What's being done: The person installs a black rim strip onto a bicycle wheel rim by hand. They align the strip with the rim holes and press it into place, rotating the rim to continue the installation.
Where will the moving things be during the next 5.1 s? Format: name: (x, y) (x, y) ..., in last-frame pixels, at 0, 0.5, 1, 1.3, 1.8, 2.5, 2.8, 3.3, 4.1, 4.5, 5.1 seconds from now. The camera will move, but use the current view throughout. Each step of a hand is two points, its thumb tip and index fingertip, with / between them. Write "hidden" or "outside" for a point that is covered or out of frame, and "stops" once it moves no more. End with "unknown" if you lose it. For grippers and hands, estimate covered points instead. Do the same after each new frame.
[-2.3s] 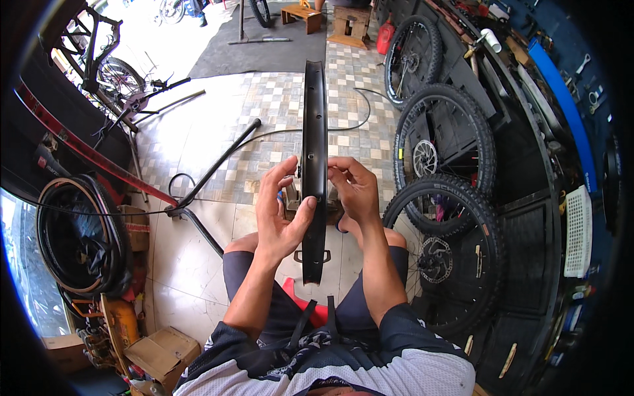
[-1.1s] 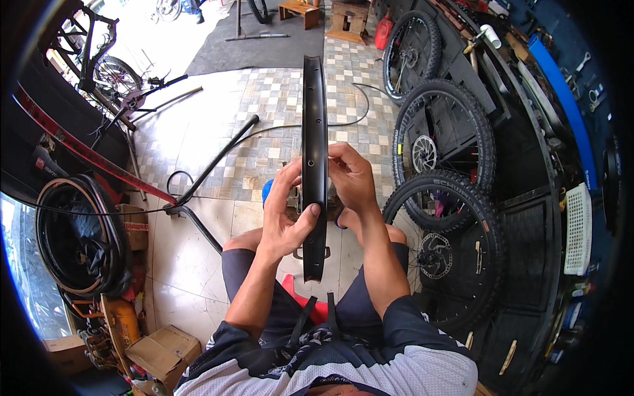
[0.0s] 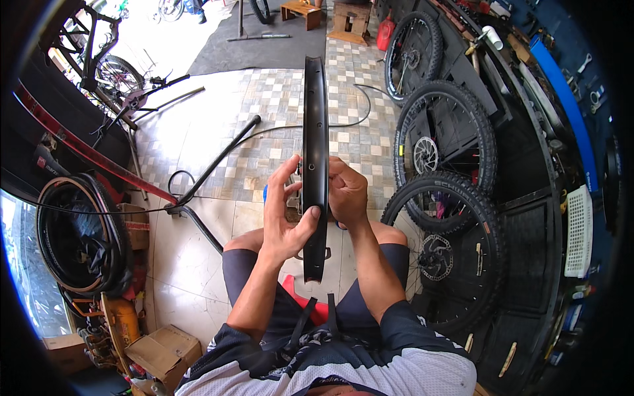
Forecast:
small red spoke wrench: hidden hidden hidden hidden hidden hidden (336, 159) (333, 167) (335, 171) stops
left hand: (319, 210)/(294, 159) (317, 214)/(300, 169) (319, 213)/(306, 183) (320, 211)/(293, 166) (320, 212)/(303, 177) (320, 221)/(299, 171) (318, 224)/(301, 178) (304, 197)/(304, 174) (313, 193)/(302, 195) (302, 217)/(304, 205) (311, 186)/(309, 181)
right hand: (316, 178)/(311, 164) (317, 168)/(315, 158) (320, 168)/(313, 163) (314, 163)/(310, 161) (312, 178)/(311, 163) (322, 169)/(313, 164) (345, 164)/(339, 155) (336, 173)/(334, 165) (342, 175)/(336, 171) (346, 176)/(340, 171) (348, 179)/(340, 172)

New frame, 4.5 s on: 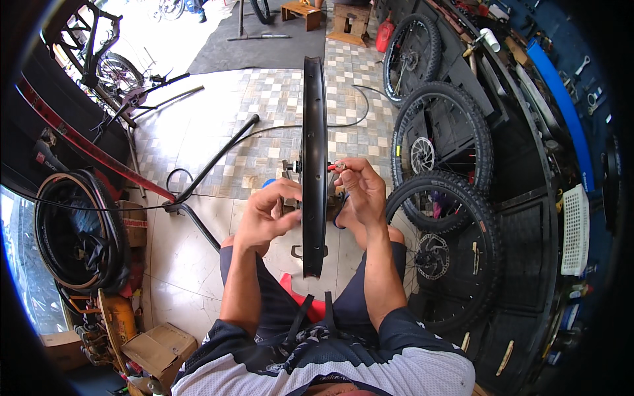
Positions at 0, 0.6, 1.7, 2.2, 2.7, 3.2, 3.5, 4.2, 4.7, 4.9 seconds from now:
small red spoke wrench: (335, 167) (336, 170) (297, 176) hidden hidden hidden hidden (299, 165) (331, 164) (332, 155)
left hand: (301, 212)/(303, 200) (310, 182)/(308, 177) (307, 191)/(296, 160) (307, 189)/(297, 159) (306, 187)/(298, 162) (307, 192)/(300, 155) (307, 192)/(300, 159) (306, 196)/(298, 184) (307, 207)/(295, 175) (307, 186)/(294, 155)
right hand: (344, 173)/(338, 168) (346, 176)/(338, 168) (316, 162)/(308, 158) (311, 177)/(312, 146) (310, 172)/(306, 158) (314, 158)/(304, 156) (308, 167)/(299, 157) (313, 170)/(306, 162) (331, 172)/(328, 164) (334, 165)/(331, 157)

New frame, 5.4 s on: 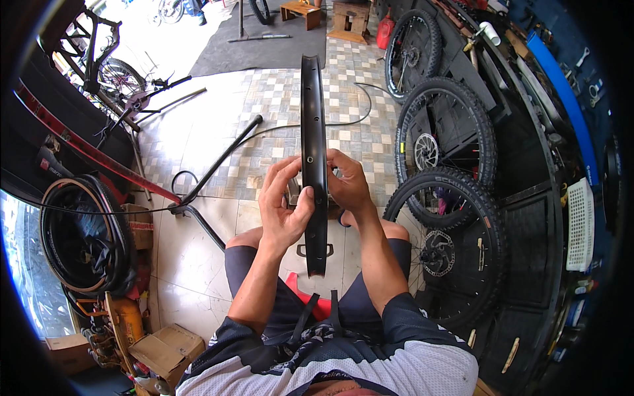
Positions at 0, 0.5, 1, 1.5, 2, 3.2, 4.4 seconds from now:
left hand: (309, 190)/(303, 162) (310, 186)/(295, 147) (309, 192)/(302, 157) (307, 192)/(297, 155) (308, 192)/(297, 160) (310, 196)/(299, 158) (304, 178)/(306, 157)
right hand: (316, 164)/(313, 156) (345, 169)/(340, 164) (320, 164)/(318, 154) (311, 159)/(311, 143) (306, 174)/(308, 157) (309, 155)/(306, 151) (329, 155)/(320, 147)

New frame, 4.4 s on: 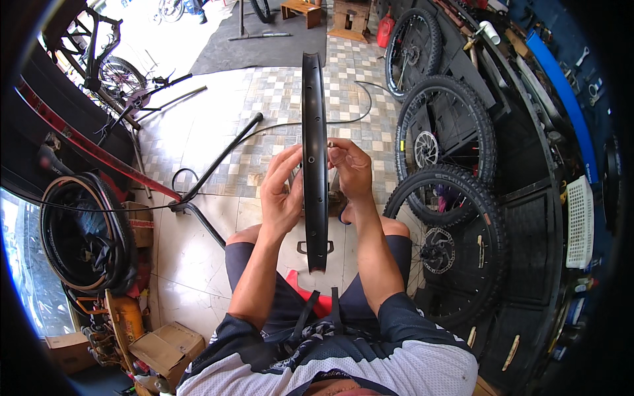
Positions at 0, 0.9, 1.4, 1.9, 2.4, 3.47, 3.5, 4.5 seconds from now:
small red spoke wrench: (332, 148) (342, 158) (340, 164) (339, 164) hidden hidden hidden hidden
left hand: (305, 173)/(308, 152) (304, 192)/(305, 170) (306, 173)/(309, 164) (309, 168)/(308, 159) (305, 173)/(304, 161) (312, 190)/(295, 159) (311, 191)/(296, 161) (310, 182)/(301, 166)
right hand: (330, 151)/(321, 143) (350, 164)/(342, 155) (350, 167)/(341, 160) (348, 169)/(340, 161) (321, 165)/(316, 154) (312, 164)/(306, 155) (312, 165)/(305, 155) (307, 156)/(303, 146)

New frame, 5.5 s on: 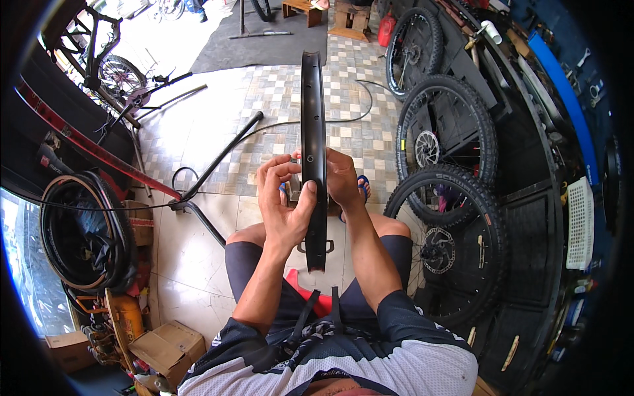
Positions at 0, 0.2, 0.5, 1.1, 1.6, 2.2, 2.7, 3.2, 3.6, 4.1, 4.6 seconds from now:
small red spoke wrench: (297, 155) (314, 155) (339, 156) (332, 157) (332, 157) hidden hidden hidden hidden hidden hidden
left hand: (312, 182)/(297, 165) (315, 187)/(301, 160) (312, 195)/(299, 166) (313, 198)/(297, 163) (319, 202)/(297, 166) (307, 187)/(296, 147) (305, 186)/(293, 145) (304, 183)/(295, 142) (305, 182)/(294, 144) (305, 184)/(297, 151) (308, 191)/(297, 161)
right hand: (311, 159)/(302, 154) (317, 159)/(312, 150) (344, 161)/(340, 150) (339, 163)/(334, 153) (340, 163)/(334, 154) (318, 154)/(313, 144) (314, 152)/(307, 143) (309, 150)/(303, 142) (309, 151)/(305, 140) (300, 172)/(306, 147) (314, 151)/(313, 144)

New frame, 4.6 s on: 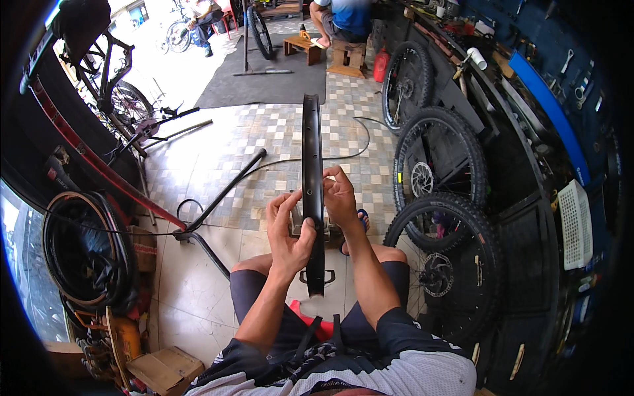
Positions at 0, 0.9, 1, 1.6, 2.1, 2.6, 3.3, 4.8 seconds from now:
left hand: (310, 220)/(300, 194) (310, 218)/(300, 190) (310, 219)/(302, 189) (310, 216)/(301, 187) (309, 216)/(300, 187) (310, 201)/(310, 187) (312, 226)/(307, 221) (305, 212)/(305, 200)
right hand: (315, 185)/(314, 179) (314, 185)/(310, 178) (314, 180)/(311, 179) (310, 193)/(307, 179) (313, 184)/(307, 184) (337, 186)/(328, 180) (343, 190)/(335, 184) (317, 205)/(311, 197)

